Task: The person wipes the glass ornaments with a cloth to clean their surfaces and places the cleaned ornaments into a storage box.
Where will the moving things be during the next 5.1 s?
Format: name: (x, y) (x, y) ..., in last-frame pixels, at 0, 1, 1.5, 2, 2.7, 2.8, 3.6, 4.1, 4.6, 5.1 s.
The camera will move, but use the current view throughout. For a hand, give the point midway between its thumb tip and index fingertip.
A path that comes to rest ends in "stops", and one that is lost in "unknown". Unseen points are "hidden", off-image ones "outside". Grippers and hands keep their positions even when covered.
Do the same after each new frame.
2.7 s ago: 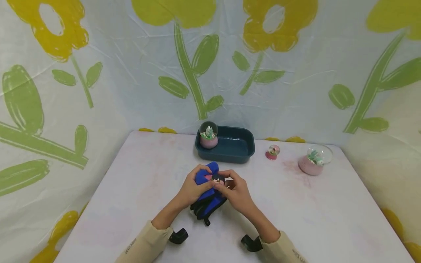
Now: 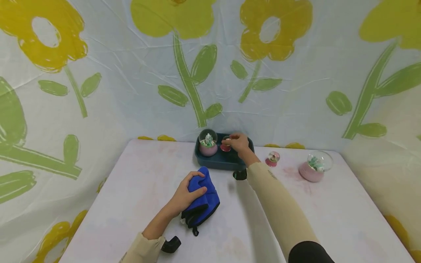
blue cleaning cloth with black trim: (201, 199) (202, 199) (203, 200) (205, 200) (204, 202) (204, 202) (205, 204) (205, 203) (204, 196) (207, 191)
small snow globe with bright pink base: (272, 159) (272, 159) (272, 159) (272, 159) (272, 159) (272, 159) (274, 159) (273, 159) (270, 158) (262, 162)
left hand: (212, 182) (214, 183) (215, 183) (217, 184) (217, 186) (217, 186) (218, 187) (217, 187) (216, 180) (218, 172)
right hand: (234, 139) (229, 144) (229, 142) (242, 138) (280, 148) (282, 149) (281, 160) (280, 161) (275, 160) (267, 161)

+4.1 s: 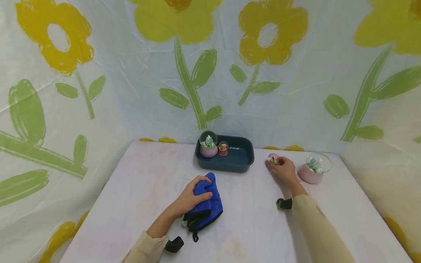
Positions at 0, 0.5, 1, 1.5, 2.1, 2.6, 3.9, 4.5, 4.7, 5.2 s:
blue cleaning cloth with black trim: (205, 203) (204, 196) (208, 191) stops
small snow globe with bright pink base: (272, 161) (269, 159) (261, 162) (241, 174) (221, 186) (216, 182) stops
left hand: (217, 187) (216, 181) (218, 173) (221, 174) (223, 175) (221, 176) (218, 173) (219, 176) stops
right hand: (279, 162) (274, 161) (266, 162) (248, 175) (229, 186) (228, 183) (223, 180) stops

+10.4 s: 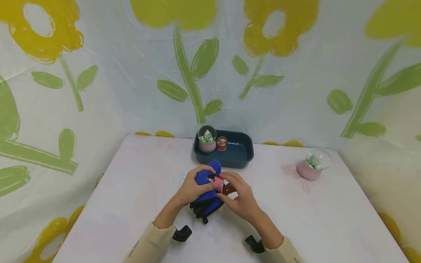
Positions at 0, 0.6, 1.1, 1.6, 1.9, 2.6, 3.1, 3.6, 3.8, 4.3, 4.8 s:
small snow globe with bright pink base: (216, 183) (217, 184) (218, 184) (221, 183) (225, 183) (236, 180) (237, 183) (229, 186) (226, 186) (223, 184) (221, 185)
right hand: (225, 187) (226, 188) (226, 188) (231, 184) (234, 188) (237, 181) (239, 181) (234, 186) (230, 185) (229, 186) (228, 187)

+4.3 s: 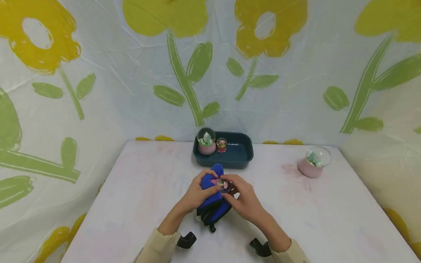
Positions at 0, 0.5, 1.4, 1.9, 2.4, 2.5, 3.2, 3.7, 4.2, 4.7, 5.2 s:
blue cleaning cloth with black trim: (212, 197) (210, 196) (209, 197) (207, 205) (208, 203) (208, 204) (209, 200) (209, 196) (209, 195) stops
left hand: (225, 182) (222, 181) (224, 181) (223, 188) (223, 186) (222, 185) (224, 184) (222, 179) (222, 178) (219, 177) (218, 177)

